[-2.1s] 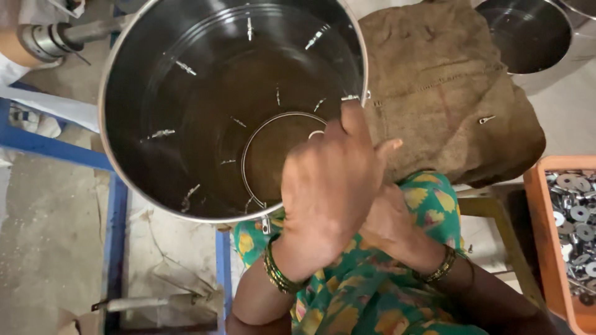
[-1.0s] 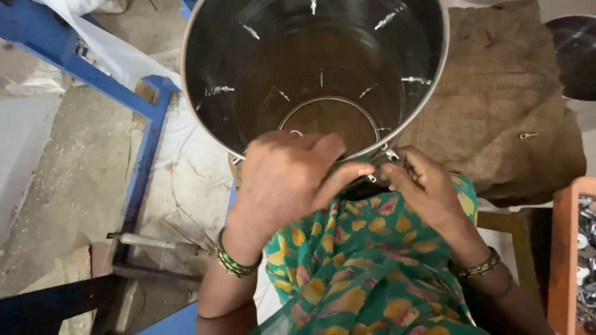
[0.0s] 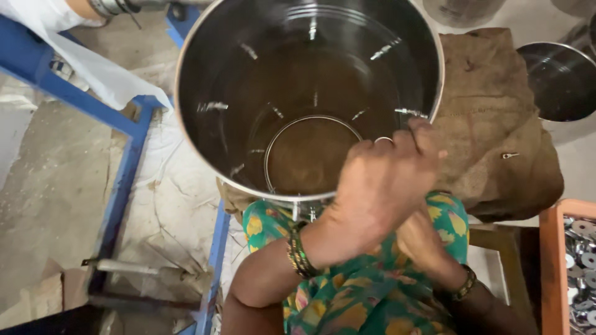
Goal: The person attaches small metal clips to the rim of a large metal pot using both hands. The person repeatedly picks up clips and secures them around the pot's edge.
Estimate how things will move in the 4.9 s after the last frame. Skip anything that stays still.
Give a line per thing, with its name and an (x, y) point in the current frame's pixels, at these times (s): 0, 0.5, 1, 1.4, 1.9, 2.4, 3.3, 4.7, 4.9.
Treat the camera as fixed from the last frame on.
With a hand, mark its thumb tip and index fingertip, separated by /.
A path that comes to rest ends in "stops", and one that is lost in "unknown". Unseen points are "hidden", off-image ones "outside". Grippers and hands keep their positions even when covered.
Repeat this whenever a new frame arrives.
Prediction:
large steel pot with clips: (309, 95) (303, 96) (312, 98) (334, 80) (352, 73) (350, 76) (339, 90) (311, 90) (314, 81)
left hand: (435, 150)/(409, 128) (368, 192)/(334, 187) (430, 147)/(418, 126) (450, 156)/(392, 171) (465, 152)/(400, 173) (452, 147)/(391, 153) (450, 164)/(396, 174) (444, 155)/(398, 142) (447, 153)/(397, 152)
right hand: (393, 200)/(385, 190) (389, 174)/(376, 182) (394, 200)/(387, 196) (369, 202)/(365, 200) (381, 195)/(366, 198) (369, 188)/(369, 204) (382, 208)/(377, 214) (387, 190)/(379, 202) (393, 192)/(382, 202)

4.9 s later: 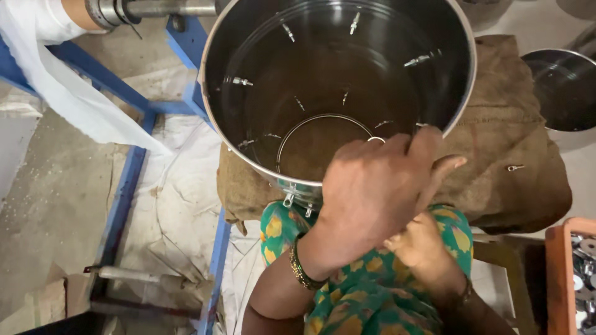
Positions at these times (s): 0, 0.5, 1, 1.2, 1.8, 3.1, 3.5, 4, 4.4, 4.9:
large steel pot with clips: (337, 88) (340, 89) (334, 94) (332, 93) (336, 84) (331, 88) (332, 90) (334, 105) (321, 100) (331, 96)
left hand: (464, 161)/(414, 159) (455, 155)/(411, 160) (366, 179)/(318, 165) (439, 178)/(394, 155) (446, 154)/(413, 162) (451, 153)/(421, 128) (448, 152)/(415, 136) (354, 183)/(307, 185) (456, 187)/(421, 133) (447, 145)/(429, 133)
right hand: (402, 198)/(390, 208) (397, 194)/(390, 205) (418, 179)/(394, 191) (408, 183)/(395, 198) (413, 193)/(403, 200) (399, 202)/(395, 185) (411, 197)/(394, 201) (351, 207)/(335, 219) (407, 190)/(402, 175) (406, 212)/(406, 194)

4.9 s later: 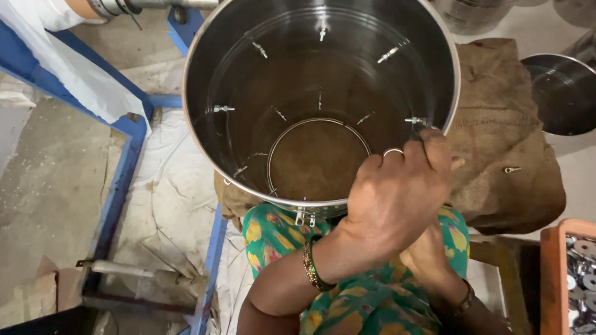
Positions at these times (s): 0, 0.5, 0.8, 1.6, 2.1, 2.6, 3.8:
large steel pot with clips: (321, 100) (313, 99) (318, 107) (319, 100) (290, 110) (250, 122) (212, 120)
left hand: (438, 151)/(419, 139) (389, 191)/(350, 184) (340, 167)/(305, 175) (412, 154)/(407, 147) (392, 146)/(357, 147) (255, 96)/(236, 95) (94, 197)/(103, 199)
right hand: (399, 213)/(399, 195) (363, 210)/(351, 222) (383, 191)/(370, 206) (379, 213)/(387, 199) (401, 179)/(382, 194) (392, 162)/(386, 167) (361, 135)/(364, 133)

